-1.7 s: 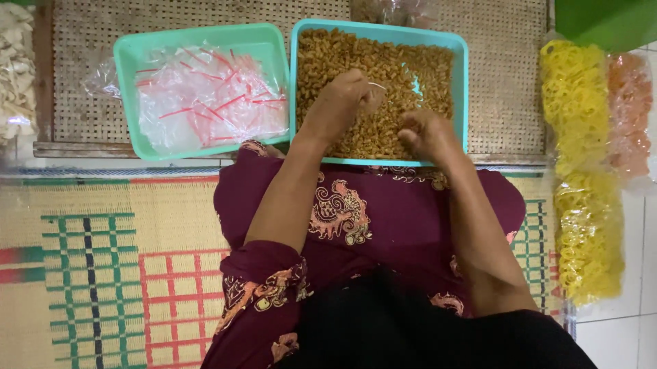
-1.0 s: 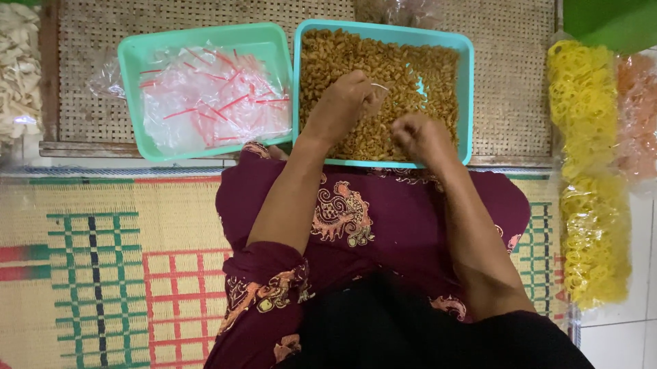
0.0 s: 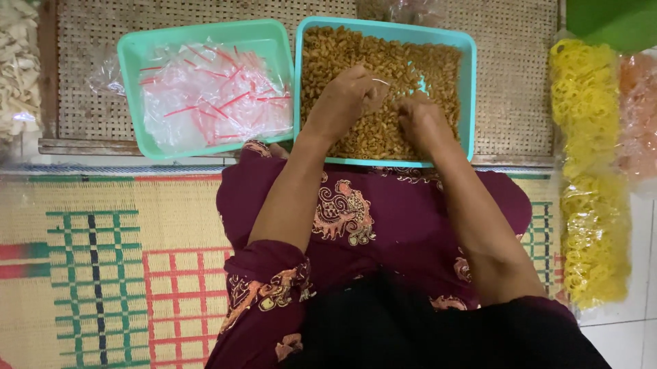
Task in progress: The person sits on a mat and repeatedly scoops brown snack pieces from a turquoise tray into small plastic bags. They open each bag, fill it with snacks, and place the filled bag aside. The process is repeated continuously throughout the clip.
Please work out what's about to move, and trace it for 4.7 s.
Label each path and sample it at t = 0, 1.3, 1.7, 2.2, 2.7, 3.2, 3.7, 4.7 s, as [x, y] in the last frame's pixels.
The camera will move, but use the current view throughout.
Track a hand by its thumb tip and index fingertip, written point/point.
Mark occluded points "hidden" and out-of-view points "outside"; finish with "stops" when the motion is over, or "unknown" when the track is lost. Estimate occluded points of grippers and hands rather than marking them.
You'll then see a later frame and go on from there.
small clear plastic zip bag: [377, 94] [373, 86] [377, 94] [378, 88] [377, 91] [378, 93] [372, 78] [382, 107]
left hand: [361, 94]/[367, 98] [356, 91]/[359, 95] [359, 93]/[364, 100] [361, 91]/[369, 94] [360, 92]/[366, 98] [361, 94]/[368, 99] [358, 86]/[363, 90] [365, 107]/[370, 113]
right hand: [407, 117]/[398, 115] [372, 135]/[366, 127] [404, 120]/[399, 120] [403, 104]/[398, 89] [392, 137]/[388, 133] [389, 80]/[384, 66] [368, 115]/[366, 108] [415, 120]/[411, 114]

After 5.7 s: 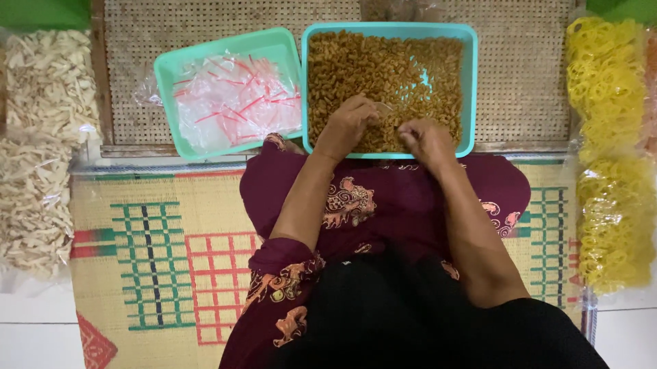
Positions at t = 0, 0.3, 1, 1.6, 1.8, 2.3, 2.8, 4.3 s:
right hand: [399, 137]/[399, 129] [398, 105]/[393, 97] [396, 133]/[393, 128] [395, 105]/[393, 95] [427, 134]/[430, 125] [396, 140]/[397, 132] [404, 129]/[403, 123] [409, 104]/[405, 96]

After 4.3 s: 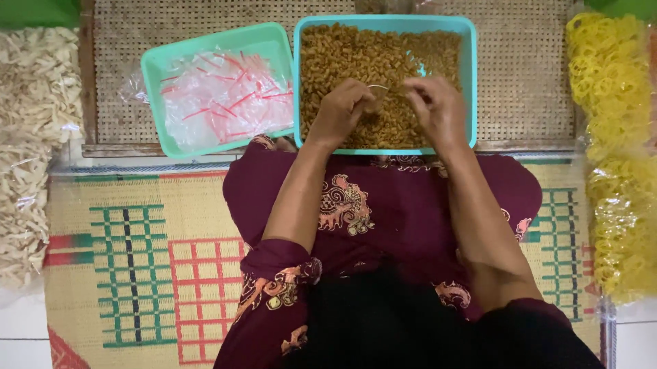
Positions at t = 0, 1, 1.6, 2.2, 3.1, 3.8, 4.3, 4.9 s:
small clear plastic zip bag: [375, 99] [375, 93] [383, 92] [376, 83] [377, 84] stops
left hand: [368, 100]/[371, 103] [362, 93]/[371, 92] [371, 92]/[375, 93] [364, 90]/[370, 88] [368, 87]/[365, 92] [361, 92]/[365, 96] [364, 92]/[369, 99] [367, 94]/[370, 100]
right hand: [407, 93]/[403, 83] [398, 128]/[390, 125] [402, 131]/[402, 133] [399, 93]/[397, 87] [387, 119]/[383, 111] [402, 78]/[397, 76] [407, 95]/[401, 102] [414, 130]/[411, 125]

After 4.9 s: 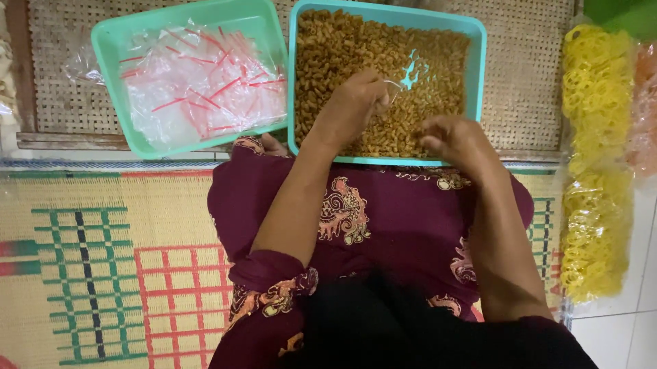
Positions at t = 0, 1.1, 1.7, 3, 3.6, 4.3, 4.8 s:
right hand: [421, 143]/[416, 137] [419, 86]/[417, 73] [396, 135]/[397, 120] [417, 106]/[416, 95] [399, 142]/[399, 133] [395, 112]/[396, 100] [399, 126]/[403, 117]

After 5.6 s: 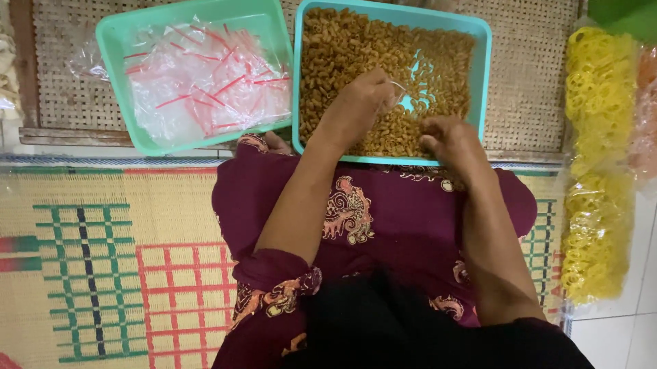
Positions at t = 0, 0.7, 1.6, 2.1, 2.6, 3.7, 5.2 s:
left hand: [382, 92]/[375, 107] [388, 94]/[379, 106] [374, 103]/[388, 108] [372, 105]/[385, 109] [367, 99]/[383, 106] stops
right hand: [419, 141]/[421, 128] [414, 98]/[412, 84] [405, 149]/[399, 145] [416, 101]/[414, 88] [404, 139]/[400, 138] [389, 132]/[390, 125] [397, 144]/[397, 142]

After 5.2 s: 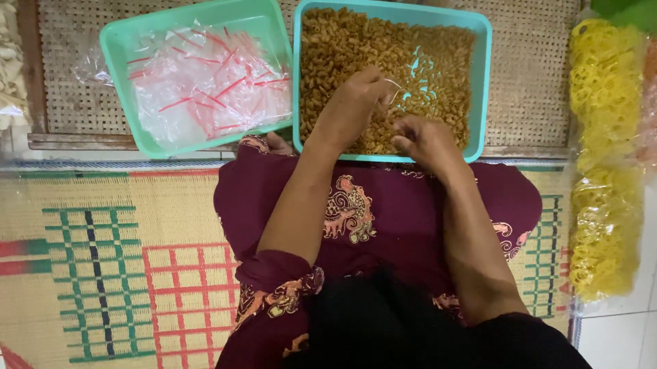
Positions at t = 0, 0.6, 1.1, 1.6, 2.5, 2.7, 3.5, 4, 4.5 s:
left hand: [368, 98]/[383, 104] [371, 101]/[380, 105] [366, 102]/[378, 104] [373, 96]/[380, 107] [367, 105]/[380, 105] [369, 103]/[378, 105] [373, 102]/[376, 105] [365, 100]/[380, 107] [382, 87]/[369, 93]
right hand: [397, 141]/[398, 139] [403, 90]/[400, 82] [396, 134]/[395, 131] [412, 110]/[410, 110] [393, 142]/[393, 134] [397, 136]/[391, 130] [395, 132]/[394, 132] [405, 123]/[401, 113] [401, 106]/[389, 91]

